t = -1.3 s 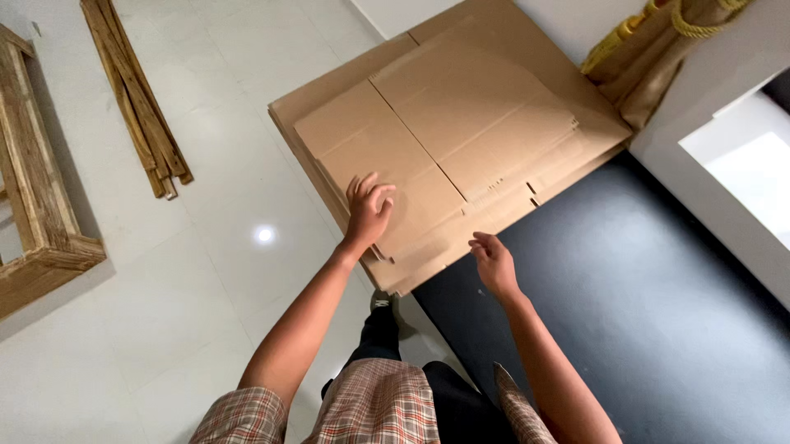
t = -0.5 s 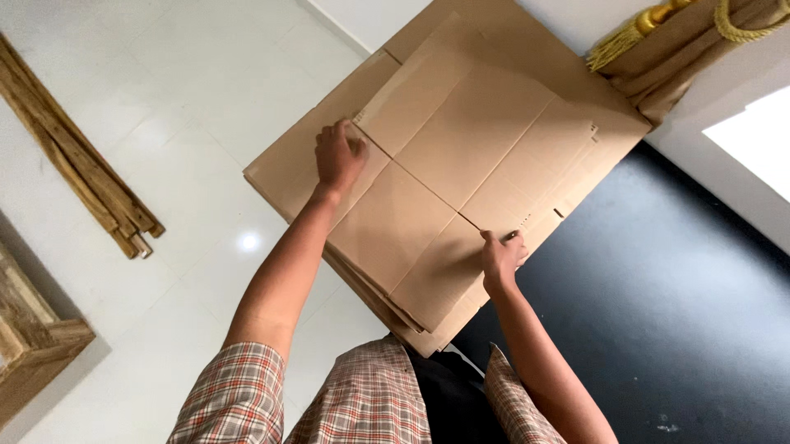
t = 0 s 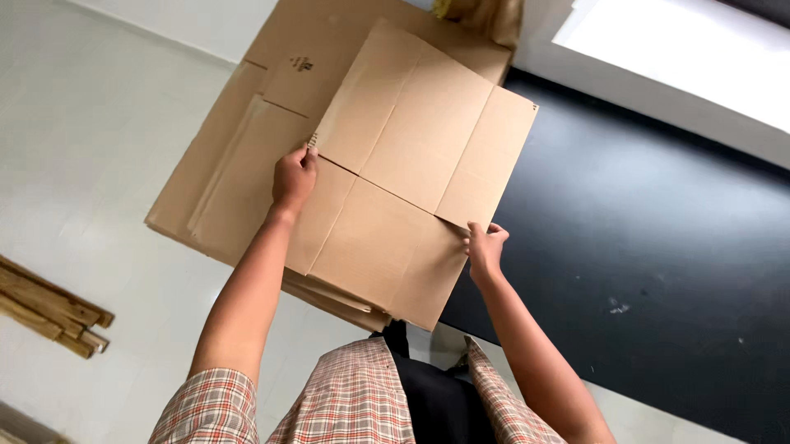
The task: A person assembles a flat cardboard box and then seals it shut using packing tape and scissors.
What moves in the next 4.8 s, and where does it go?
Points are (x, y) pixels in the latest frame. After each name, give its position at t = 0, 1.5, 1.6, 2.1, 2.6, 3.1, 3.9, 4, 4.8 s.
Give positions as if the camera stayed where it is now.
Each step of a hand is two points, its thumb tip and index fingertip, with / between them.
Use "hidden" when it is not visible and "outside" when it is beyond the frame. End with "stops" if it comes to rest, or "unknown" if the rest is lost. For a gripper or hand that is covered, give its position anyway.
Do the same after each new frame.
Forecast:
brown cardboard box: (405, 179) (484, 168) (488, 161) (487, 167) (506, 143) (540, 124) (539, 131) (541, 130) (535, 142)
left hand: (312, 150)/(309, 147) (486, 246)/(482, 203) (487, 245)/(488, 200) (473, 227)/(479, 209) (437, 222)/(432, 176) (434, 129)/(431, 122) (442, 142)/(432, 120) (451, 151)/(437, 118) (453, 163)/(456, 150)
right hand: (469, 222)/(490, 226) (530, 211)/(536, 207) (515, 215)/(525, 200) (504, 230)/(493, 211) (539, 166)/(534, 159) (566, 85)/(571, 71) (612, 158)/(611, 112) (607, 162)/(606, 121) (652, 89)/(624, 66)

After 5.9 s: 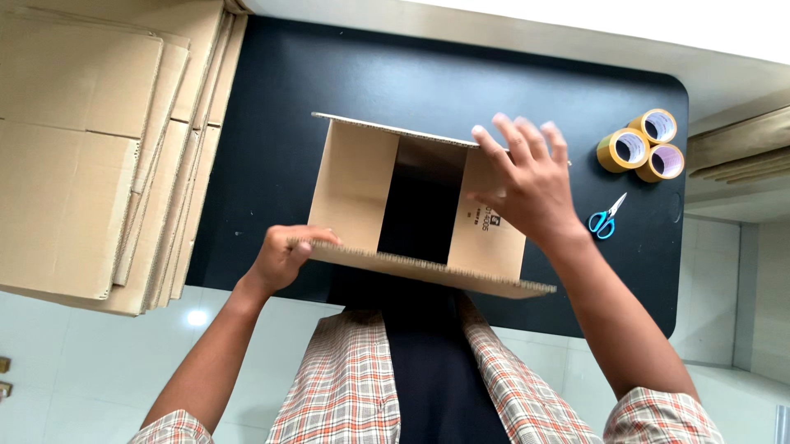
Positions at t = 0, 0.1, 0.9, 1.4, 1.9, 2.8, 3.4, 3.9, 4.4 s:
brown cardboard box: (422, 201) (423, 205) (433, 207) (418, 209) (386, 194) (400, 192) (425, 200) stops
tan packing tape roll with pinkish core: (662, 163) (662, 163) (662, 163) (662, 163) (662, 163) (623, 145) (509, 195) (465, 210) (449, 186)
tan packing tape roll with whitish core: (623, 149) (623, 149) (623, 149) (623, 149) (595, 145) (591, 163) stops
left hand: (310, 251)/(339, 245) (321, 224)/(336, 227) (354, 181)/(348, 144) (450, 210)/(446, 167) (398, 156)/(339, 122) (394, 163)/(397, 131) (483, 241)/(481, 164) (451, 227)/(446, 186) (429, 196)/(448, 212)
right hand: (476, 197)/(478, 129) (481, 187)/(481, 144) (524, 209)/(551, 188) (547, 186)/(523, 185) (571, 165)/(582, 152) (630, 165)/(624, 161) (539, 204)/(518, 211) (504, 217)/(480, 226) (440, 234)/(468, 189)

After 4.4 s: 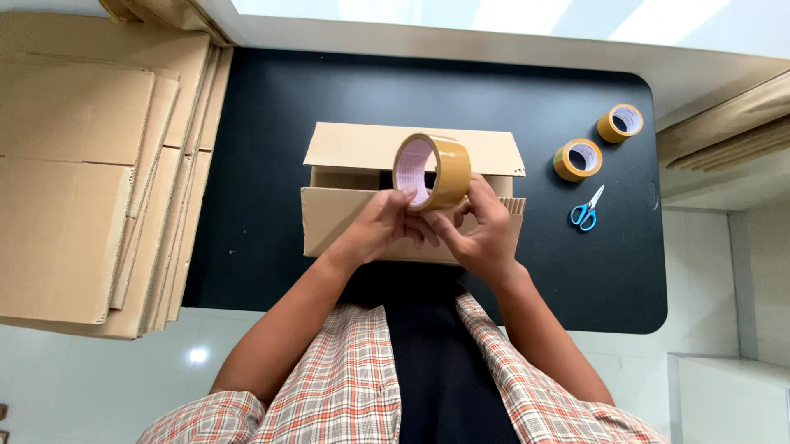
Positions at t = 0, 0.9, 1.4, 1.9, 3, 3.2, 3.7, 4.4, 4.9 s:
tan packing tape roll with pinkish core: (432, 171) (425, 168) (415, 159) (414, 196) (420, 194) (424, 189) (427, 185) (446, 185) (447, 185)
left hand: (416, 186)/(436, 202) (426, 196)/(415, 143) (397, 168)/(387, 136) (410, 190)/(404, 150) (403, 187)/(406, 170) (398, 195)/(418, 187) (425, 203)/(417, 177) (436, 203)/(434, 196) (434, 201)/(433, 182)
right hand: (427, 220)/(452, 177) (451, 157)/(426, 150) (433, 179)/(429, 153) (439, 205)/(442, 161) (429, 224)/(432, 209) (435, 224)/(439, 211) (431, 219)/(441, 211) (441, 217)/(443, 214) (438, 216)/(432, 212)

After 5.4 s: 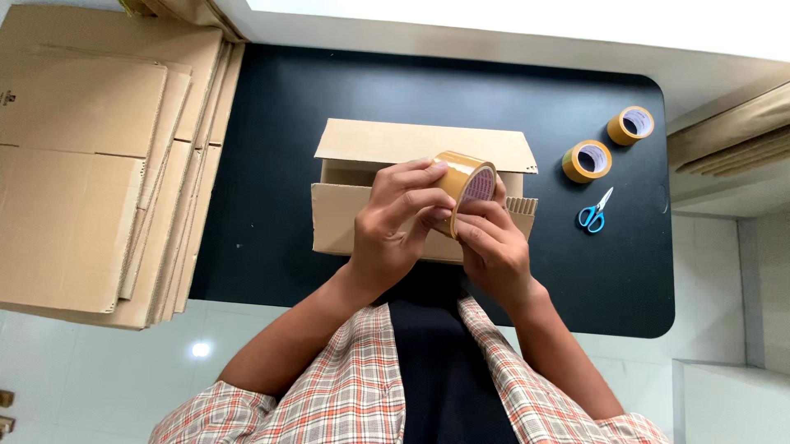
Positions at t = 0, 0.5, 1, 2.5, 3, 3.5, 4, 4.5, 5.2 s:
tan packing tape roll with pinkish core: (463, 191) (470, 195) (468, 203) (457, 215) (461, 218) (460, 226) stops
left hand: (450, 208)/(453, 201) (456, 205)/(458, 200) (451, 202)/(454, 204) (444, 219)/(443, 208) (437, 213)/(440, 208) (437, 214)/(431, 215) (432, 209)/(426, 207) (440, 215)/(439, 206) (446, 213)/(436, 215)
right hand: (454, 226)/(445, 225) (462, 228)/(454, 228) (464, 233)/(455, 230) (458, 249)/(447, 241) (463, 251)/(450, 239) (462, 259)/(451, 243) stops

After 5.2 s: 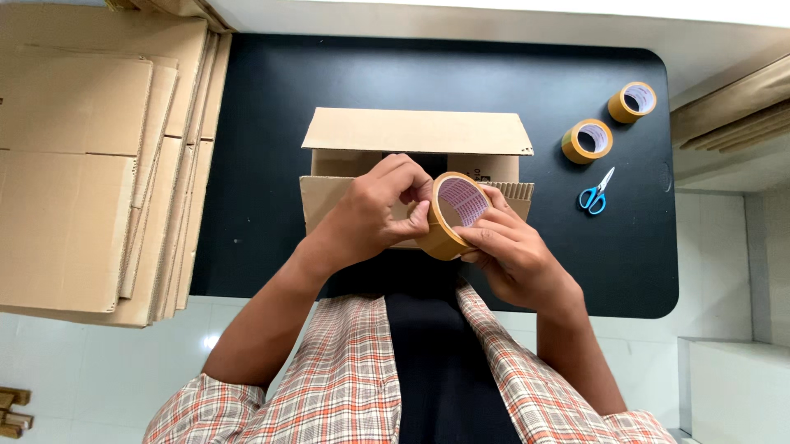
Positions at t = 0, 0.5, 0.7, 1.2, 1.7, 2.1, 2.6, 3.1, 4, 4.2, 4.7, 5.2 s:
tan packing tape roll with pinkish core: (454, 215) (453, 212) (454, 211) (455, 216) (450, 220) (456, 209) (453, 216) (460, 213) (440, 214) (457, 212) (425, 144) (413, 163)
left hand: (435, 203)/(424, 204) (429, 193)/(423, 188) (429, 197)/(427, 194) (433, 199)/(426, 195) (428, 202)/(421, 202) (429, 193)/(433, 186) (433, 196)/(425, 196) (424, 190)/(427, 185) (402, 182)/(406, 197) (386, 175)/(393, 191) (368, 141)/(357, 141) (371, 151)/(360, 152)
right hand: (455, 250)/(446, 234) (460, 247)/(451, 229) (457, 244)/(448, 226) (456, 250)/(446, 232) (453, 253)/(443, 233) (462, 242)/(454, 222) (456, 248)/(450, 228) (473, 242)/(466, 222) (441, 233)/(463, 205) (457, 229)/(476, 197) (445, 148)/(457, 111) (426, 157)/(428, 135)

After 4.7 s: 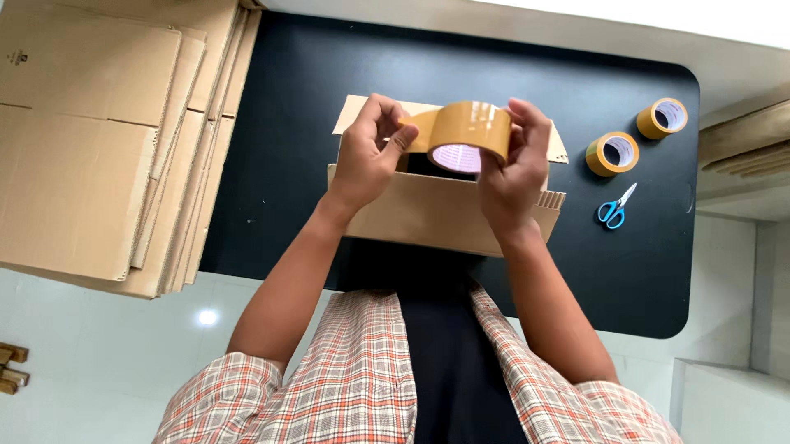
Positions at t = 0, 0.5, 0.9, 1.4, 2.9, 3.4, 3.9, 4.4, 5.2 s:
brown cardboard box: (447, 180) (454, 179) (453, 178) (436, 182) (479, 173) (451, 163) (463, 165) (446, 166) (432, 170)
tan packing tape roll with pinkish core: (469, 137) (447, 155) (429, 166) (409, 160) (400, 148) (441, 151) (452, 154) (594, 177) (551, 201)
left hand: (412, 126)/(400, 126) (405, 138)/(394, 138) (357, 132)/(349, 134) (330, 136)/(325, 138) (399, 114)/(385, 95) (372, 101)/(363, 82) (376, 106)/(358, 79) (366, 98)/(348, 91) (392, 104)/(369, 75)
right hand: (487, 143)/(508, 107) (462, 150)/(468, 128) (457, 165)/(437, 128) (431, 149)/(399, 123) (397, 152)/(389, 119) (462, 162)/(449, 118) (462, 169)/(473, 134) (614, 174)/(595, 158) (526, 181)/(536, 184)

